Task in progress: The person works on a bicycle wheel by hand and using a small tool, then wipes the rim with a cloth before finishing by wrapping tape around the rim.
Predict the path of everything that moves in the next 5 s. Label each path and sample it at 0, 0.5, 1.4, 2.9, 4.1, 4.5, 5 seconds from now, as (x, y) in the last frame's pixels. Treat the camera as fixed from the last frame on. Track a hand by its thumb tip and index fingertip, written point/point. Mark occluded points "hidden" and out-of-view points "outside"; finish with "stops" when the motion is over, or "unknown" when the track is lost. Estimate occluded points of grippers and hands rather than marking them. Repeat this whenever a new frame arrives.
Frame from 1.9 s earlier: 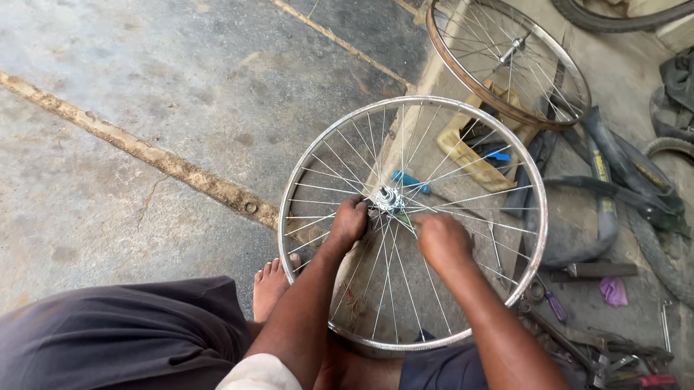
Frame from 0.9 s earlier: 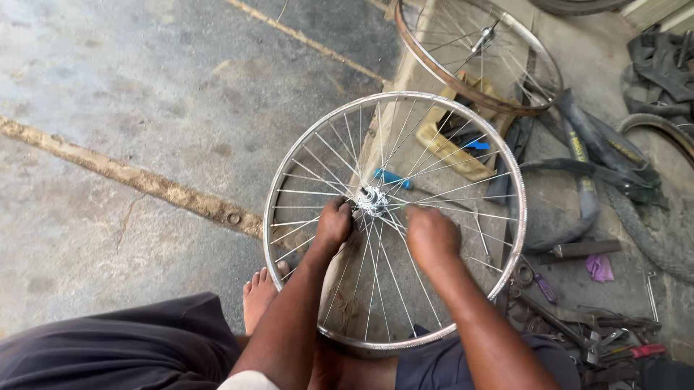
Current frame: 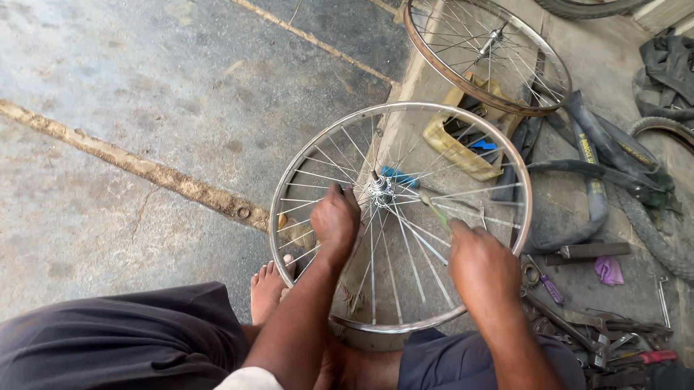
small green brush: (437, 212) (404, 226) (402, 212) (402, 223) (401, 216) (433, 226) (397, 241)
left hand: (350, 189)/(340, 187) (365, 205)/(356, 177) (377, 211)/(355, 189) (375, 211)/(355, 188) (371, 209)/(354, 188) (354, 197)/(345, 196) (365, 206)/(343, 184)
right hand: (457, 238)/(454, 223) (415, 252)/(412, 233) (411, 239)/(409, 227) (421, 242)/(411, 228) (412, 231)/(406, 229) (457, 251)/(451, 232) (412, 271)/(409, 253)

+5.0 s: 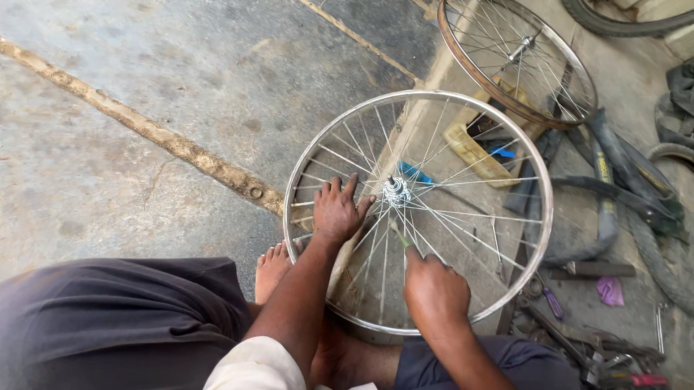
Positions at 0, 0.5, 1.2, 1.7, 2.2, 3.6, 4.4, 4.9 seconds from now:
small green brush: (403, 238) (403, 222) (399, 219) (399, 221) (405, 232) (404, 217) (401, 218) hidden
left hand: (375, 200)/(355, 176) (368, 218)/(355, 181) (365, 219)/(355, 182) (366, 219)/(354, 183) (380, 215)/(352, 186) (370, 219)/(360, 183) (369, 219)/(360, 182) (361, 218)/(354, 183)
right hand: (415, 269)/(415, 251) (411, 242)/(408, 231) (402, 241)/(403, 232) (403, 244)/(403, 227) (414, 257)/(413, 251) (404, 243)/(404, 226) (401, 244)/(407, 227) (421, 267)/(420, 266)

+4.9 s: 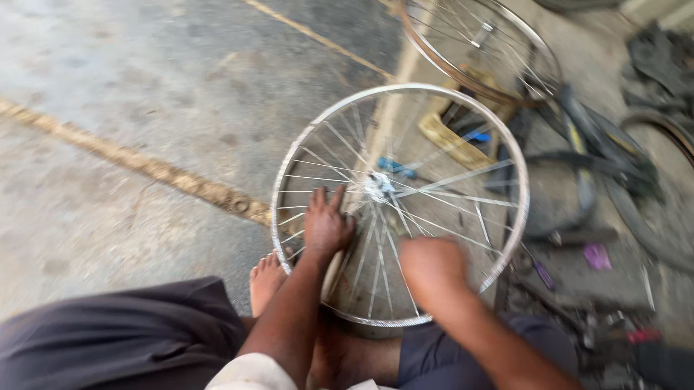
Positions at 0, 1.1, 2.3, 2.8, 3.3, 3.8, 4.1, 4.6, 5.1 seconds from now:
shiny silver spoked bicycle wheel: (396, 202) (369, 183) (294, 130) (250, 125) (133, 235) (140, 216) (183, 206) (273, 153) (223, 201)
tan and green cloth rag: hidden outside (602, 233) (296, 278) (197, 306) (122, 235) (239, 232) (265, 226) hidden
left hand: (351, 217)/(340, 184) (439, 259)/(448, 198) (249, 109)/(235, 99) (194, 120)/(185, 100) (63, 224)/(31, 196) (80, 259)/(33, 220) (160, 242)/(139, 213) (37, 299)/outside (267, 249)/(242, 140)
right hand: (414, 257)/(413, 257) (587, 336)/(602, 329) (630, 216)/(620, 193) (332, 171)/(324, 159) (310, 129)/(304, 107) (214, 206)/(192, 174) (224, 205)/(236, 201) (260, 178)/(265, 182) (220, 200)/(216, 202)

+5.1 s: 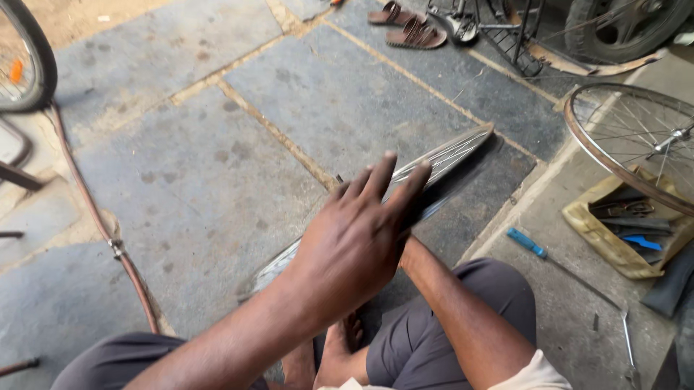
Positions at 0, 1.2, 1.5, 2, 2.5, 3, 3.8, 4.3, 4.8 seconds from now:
shiny silver spoked bicycle wheel: (371, 211) (306, 203) (335, 210) (389, 190) (352, 204) (314, 186) (304, 187) (282, 200) (276, 227)
tan and green cloth rag: hidden (373, 169) (358, 235) (388, 238) (354, 259) (387, 209) (285, 116) (282, 34) (356, 178)
left hand: (407, 235)/(420, 160) (306, 131)/(309, 73) (359, 144)/(338, 78) (235, 267)/(236, 247) (358, 200)/(350, 147) (312, 136)/(293, 129) (279, 160)/(276, 132) (227, 218)/(204, 217) (182, 277)/(168, 273)
right hand: (359, 218)/(354, 219) (349, 224)/(345, 199) (357, 224)/(360, 208) (373, 206)/(376, 207) (345, 243)/(350, 242) (450, 206)/(413, 188) (322, 169)/(323, 127) (333, 91)/(338, 80) (346, 173)/(345, 183)

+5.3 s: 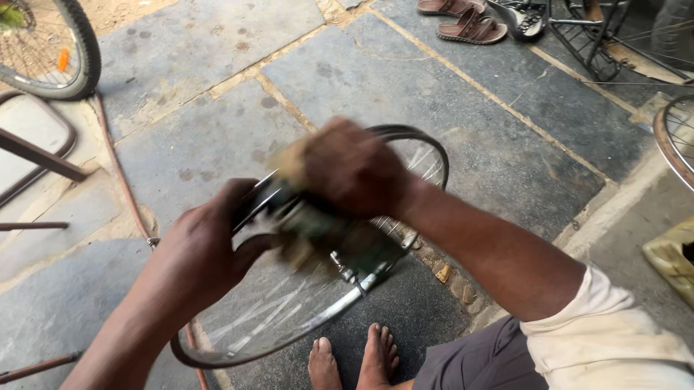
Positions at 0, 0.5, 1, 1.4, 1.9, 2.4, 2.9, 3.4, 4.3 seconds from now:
shiny silver spoked bicycle wheel: (317, 249) (308, 259) (314, 258) (291, 289) (278, 290) (268, 284) (268, 287) (267, 287) (264, 282)
tan and green cloth rag: (320, 222) (433, 216) (372, 184) (350, 195) (349, 196) (357, 216) (373, 246) (388, 263) (367, 293)
left hand: (264, 246)/(252, 205) (226, 256)/(208, 248) (264, 226)/(240, 168) (229, 301)/(183, 244) (191, 308)/(152, 260) (179, 296)/(142, 263) (174, 291)/(143, 259) (171, 288)/(141, 254) (169, 281)/(140, 250)
right hand: (307, 168)/(326, 167) (397, 203)/(398, 199) (389, 210)/(375, 195) (356, 215)/(348, 210) (346, 202)/(351, 200) (353, 221)/(359, 213) (363, 252)/(361, 244) (371, 286)/(370, 276) (353, 296)/(360, 290)

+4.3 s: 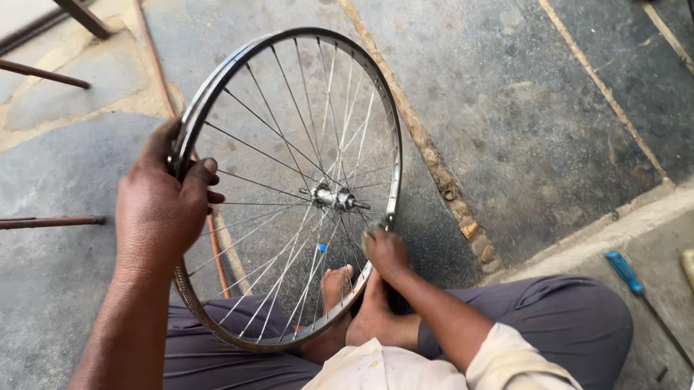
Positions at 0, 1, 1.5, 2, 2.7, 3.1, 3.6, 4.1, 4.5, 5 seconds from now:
shiny silver spoked bicycle wheel: (301, 193) (305, 188) (313, 185) (314, 187) (321, 187) (325, 190) (320, 192) (324, 190) (328, 194) (328, 201)
tan and green cloth rag: (380, 231) (369, 244) (338, 304) (329, 258) (287, 344) (247, 270) (317, 269) (300, 215) (315, 219) (346, 206)
left hand: (210, 166)/(181, 126) (215, 155)/(182, 123) (229, 145)/(201, 115) (233, 140)/(202, 108) (246, 144)/(217, 115) (249, 141)/(219, 114) (240, 140)/(226, 132) (233, 132)/(228, 123) (250, 131)/(243, 115) (250, 141)/(234, 119)
right hand: (365, 231)/(373, 226) (357, 281)/(356, 270) (331, 281)/(332, 283) (324, 295)/(322, 281) (281, 306)/(283, 310) (256, 296)/(252, 287) (289, 227)/(288, 211) (275, 178)/(280, 172) (291, 174)/(294, 173) (317, 142)/(327, 147)

